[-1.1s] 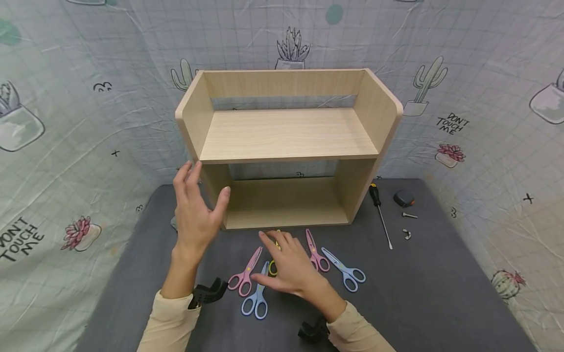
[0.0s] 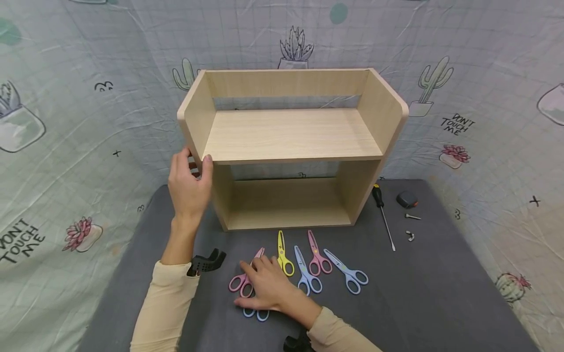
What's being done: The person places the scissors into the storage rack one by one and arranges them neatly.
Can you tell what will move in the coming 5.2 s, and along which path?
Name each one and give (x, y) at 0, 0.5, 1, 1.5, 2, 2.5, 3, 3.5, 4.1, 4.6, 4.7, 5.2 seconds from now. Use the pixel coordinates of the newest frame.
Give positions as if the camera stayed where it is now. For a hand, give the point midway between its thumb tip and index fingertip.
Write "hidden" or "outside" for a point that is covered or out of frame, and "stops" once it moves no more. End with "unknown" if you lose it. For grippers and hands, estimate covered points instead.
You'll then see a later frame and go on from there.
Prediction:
pink craft scissors: (246, 277) (245, 271) (243, 274) (242, 272) (241, 271) (241, 272) (243, 263) (247, 245) (253, 209) (246, 173) (246, 166) (238, 142)
right hand: (235, 283) (238, 280) (244, 283) (244, 280) (243, 282) (244, 282) (247, 275) (254, 262) (260, 229) (253, 192) (252, 185) (242, 158)

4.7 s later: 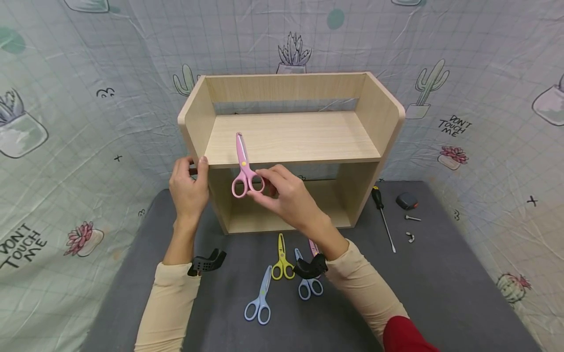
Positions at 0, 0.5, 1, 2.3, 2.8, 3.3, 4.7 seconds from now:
pink craft scissors: (245, 168) (238, 145) (233, 138) (220, 145) stops
right hand: (251, 186) (241, 160) (235, 151) (224, 157) (221, 158) (224, 152) (240, 231)

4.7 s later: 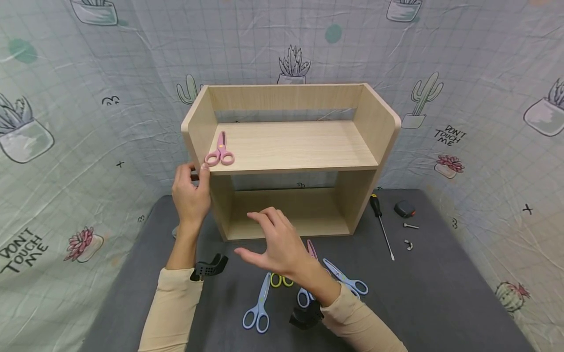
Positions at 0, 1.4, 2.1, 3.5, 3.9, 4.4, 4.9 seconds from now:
light blue craft scissors: (260, 305) (260, 305) (258, 302) (260, 293) (259, 292) (255, 290) (256, 280)
right hand: (240, 235) (254, 303) (255, 315) (265, 305) (262, 304) (257, 302) (258, 294)

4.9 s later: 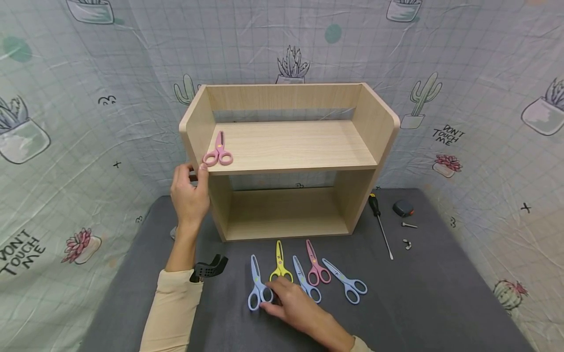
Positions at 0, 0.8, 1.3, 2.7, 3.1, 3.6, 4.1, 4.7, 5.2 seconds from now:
light blue craft scissors: (258, 285) (265, 259) (270, 240) (258, 165) (255, 151) (252, 147) (250, 149) stops
right hand: (260, 298) (269, 275) (273, 259) (262, 183) (258, 167) (252, 158) (250, 158) stops

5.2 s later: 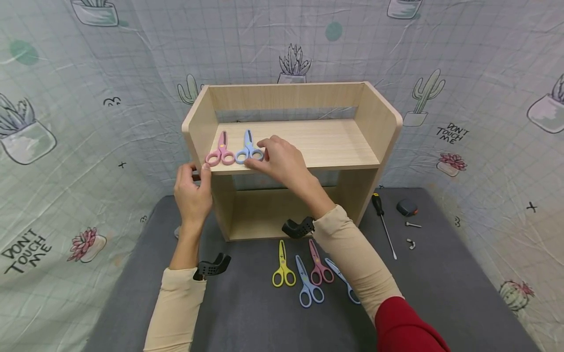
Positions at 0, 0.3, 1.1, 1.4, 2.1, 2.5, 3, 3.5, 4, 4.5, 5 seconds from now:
right hand: (250, 155) (254, 157) (262, 198) (266, 213) (271, 246) (274, 260) (281, 268) (281, 275) stops

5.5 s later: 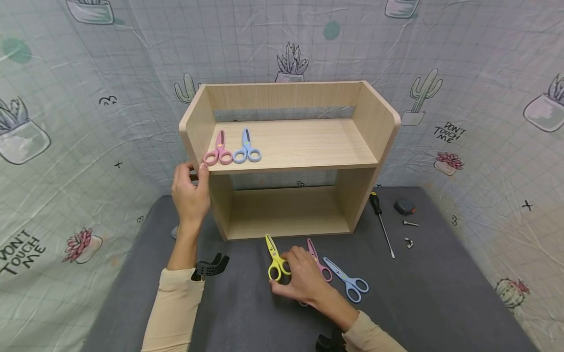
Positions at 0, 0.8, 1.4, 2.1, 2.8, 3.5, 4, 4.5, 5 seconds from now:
yellow craft scissors: (276, 258) (278, 243) (283, 225) (285, 185) (280, 152) (277, 145) stops
right hand: (274, 272) (276, 260) (281, 242) (284, 203) (278, 167) (273, 156) (271, 153) stops

